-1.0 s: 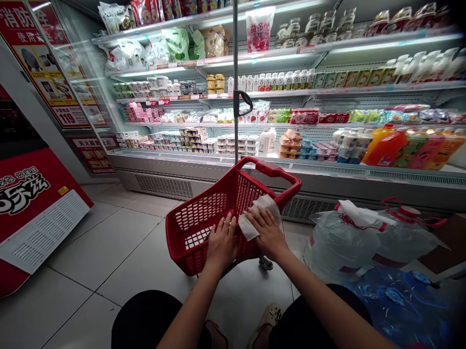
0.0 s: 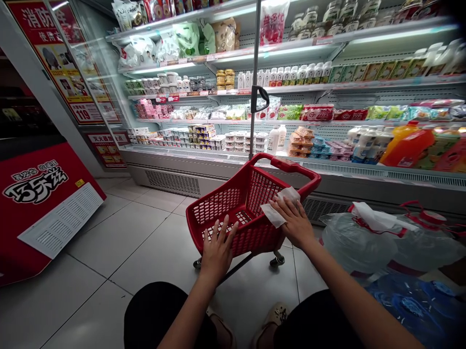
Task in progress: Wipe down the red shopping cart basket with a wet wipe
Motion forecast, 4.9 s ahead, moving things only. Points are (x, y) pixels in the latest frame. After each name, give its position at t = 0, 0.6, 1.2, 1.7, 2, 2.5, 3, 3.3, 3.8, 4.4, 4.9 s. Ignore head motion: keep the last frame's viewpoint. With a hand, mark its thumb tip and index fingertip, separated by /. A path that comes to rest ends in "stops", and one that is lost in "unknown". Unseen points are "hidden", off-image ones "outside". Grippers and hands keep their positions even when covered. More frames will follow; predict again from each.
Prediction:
red shopping cart: (242, 208) (243, 206) (242, 205) (242, 206) (243, 205) (244, 201) (245, 200) (245, 201) (251, 201) stops
white wet wipe: (280, 206) (266, 211) (268, 207) (255, 218) (266, 208) (245, 226) (263, 207) (249, 233) (269, 212) (274, 232) (288, 244)
left hand: (227, 247)/(239, 224) (227, 252)/(233, 227) (233, 252)/(237, 226) (224, 251)/(229, 229) (222, 249)/(227, 227) (226, 248)/(229, 227) (228, 246)/(231, 224) (232, 252)/(235, 228) (234, 242)/(239, 222) (246, 245)/(248, 224) (266, 262)/(271, 236)
right hand: (277, 219)/(270, 202) (259, 226)/(253, 208) (264, 221)/(257, 204) (260, 230)/(248, 216) (265, 221)/(257, 204) (253, 239)/(239, 224) (261, 220)/(254, 204) (253, 249)/(240, 231) (272, 222)/(264, 207) (281, 245)/(274, 225) (268, 254)/(261, 232)

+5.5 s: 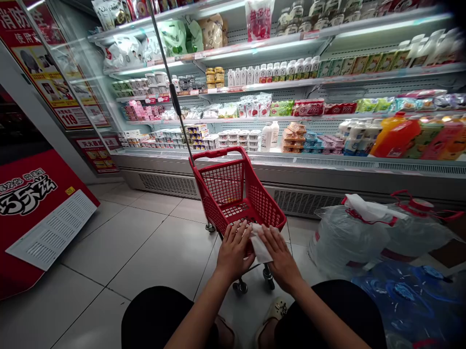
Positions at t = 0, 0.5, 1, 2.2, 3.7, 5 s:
red shopping cart: (234, 201) (228, 202) (222, 202) (221, 201) (223, 208) (225, 213)
white wet wipe: (262, 242) (268, 234) (257, 251) (260, 224) (273, 226) (279, 220)
left hand: (252, 253)/(252, 227) (247, 252)/(250, 228) (248, 256)/(250, 228) (239, 242)/(244, 217) (242, 236)/(247, 210) (249, 240)/(257, 215)
right hand: (269, 252)/(260, 232) (278, 243)/(267, 227) (263, 257)/(249, 239) (269, 237)/(262, 218) (266, 233)/(268, 214) (281, 233)/(274, 214)

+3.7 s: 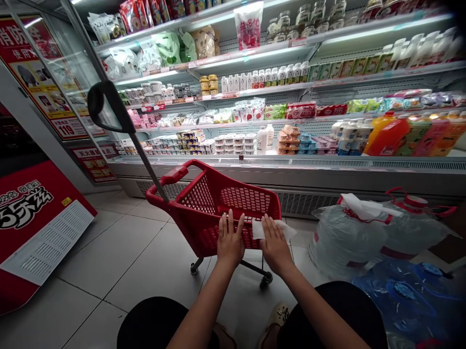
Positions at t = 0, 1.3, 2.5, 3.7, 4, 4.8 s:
white wet wipe: (271, 230) (277, 224) (276, 217) (223, 229) (235, 228) (247, 227)
left hand: (240, 241)/(244, 214) (248, 244)/(254, 219) (225, 237)/(227, 219) (204, 235)/(208, 214) (201, 239)/(207, 215) (214, 241)/(217, 220)
right hand: (265, 237)/(265, 218) (279, 237)/(271, 218) (275, 227)/(267, 211) (218, 246)/(207, 224) (233, 241)/(221, 222) (247, 238)/(235, 222)

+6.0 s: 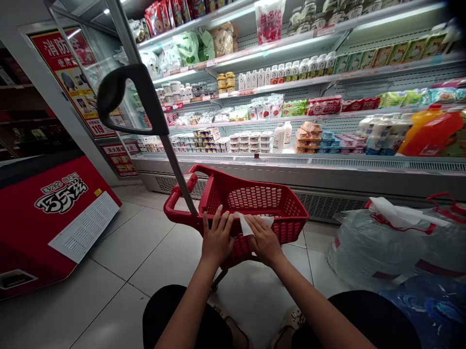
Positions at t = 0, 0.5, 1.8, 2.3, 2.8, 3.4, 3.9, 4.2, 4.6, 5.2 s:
red shopping cart: (240, 210) (238, 210) (234, 208) (235, 207) (235, 203) (234, 202) (231, 205) (232, 204) (237, 203) (245, 198)
white wet wipe: (254, 223) (268, 221) (270, 226) (283, 238) (251, 233) (253, 245) (280, 227) (275, 228) (283, 227) (265, 238)
left hand: (231, 233)/(235, 215) (232, 232)/(234, 212) (227, 234)/(233, 211) (231, 229)/(234, 208) (232, 225)/(233, 210) (234, 229)/(235, 214) (242, 228)/(238, 212) (244, 225)/(241, 210) (249, 229)/(246, 213) (246, 228)/(248, 213)
right hand: (252, 234)/(244, 216) (261, 232)/(254, 215) (274, 240)/(265, 220) (283, 252)/(276, 229) (258, 258)/(244, 234) (256, 267)/(243, 239) (291, 243)/(279, 223) (277, 246)/(268, 225) (293, 245)/(278, 225) (269, 263)/(254, 239)

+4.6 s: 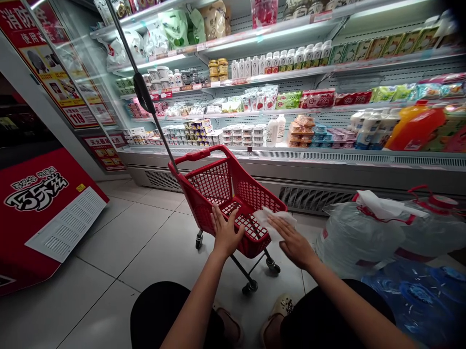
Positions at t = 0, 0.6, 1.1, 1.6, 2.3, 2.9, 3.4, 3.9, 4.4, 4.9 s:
red shopping cart: (227, 199) (235, 194) (236, 195) (228, 195) (224, 193) (227, 201) (233, 203) (235, 199) stops
white wet wipe: (274, 222) (256, 234) (281, 216) (265, 217) (248, 227) (248, 241) (243, 226) (249, 212) (233, 235) (256, 207)
left hand: (240, 225)/(237, 209) (237, 224)/(239, 209) (242, 225)/(243, 209) (239, 242)/(243, 225) (236, 247)/(237, 222) (221, 250)/(226, 230) (220, 244)/(210, 222) (233, 246)/(222, 220) (229, 246)/(221, 220) (227, 244)/(217, 219)
right hand: (283, 240)/(269, 220) (259, 259)/(244, 236) (284, 235)/(279, 215) (276, 234)/(263, 216) (251, 243)/(237, 225) (259, 261)/(240, 241) (259, 245)/(241, 227) (260, 226)/(245, 212) (243, 254)/(221, 240) (256, 220)/(243, 207)

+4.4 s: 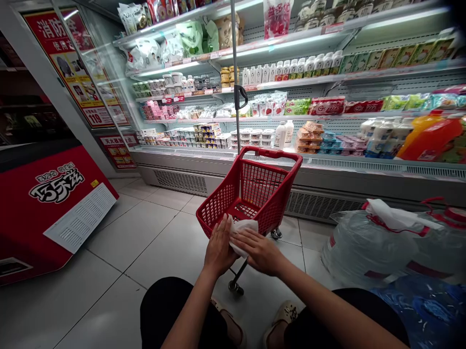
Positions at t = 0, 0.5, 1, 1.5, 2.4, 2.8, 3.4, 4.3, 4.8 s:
red shopping cart: (245, 199) (246, 200) (250, 206) (256, 208) (252, 211) (248, 214) stops
white wet wipe: (242, 235) (265, 209) (235, 227) (262, 220) (277, 215) (312, 193) (316, 183) (296, 201) (304, 200)
left hand: (237, 245)/(231, 219) (236, 243)/(228, 218) (224, 238)/(217, 213) (227, 237)/(217, 214) (259, 236)/(259, 213) (257, 237)/(262, 214) (273, 233)/(282, 208) stops
right hand: (251, 254)/(231, 238) (264, 221)/(252, 208) (239, 246)/(224, 228) (259, 239)/(247, 218) (278, 233)/(264, 216) (312, 210)/(301, 192) (320, 199)/(307, 185) (299, 214)/(287, 200) (303, 217)/(305, 198)

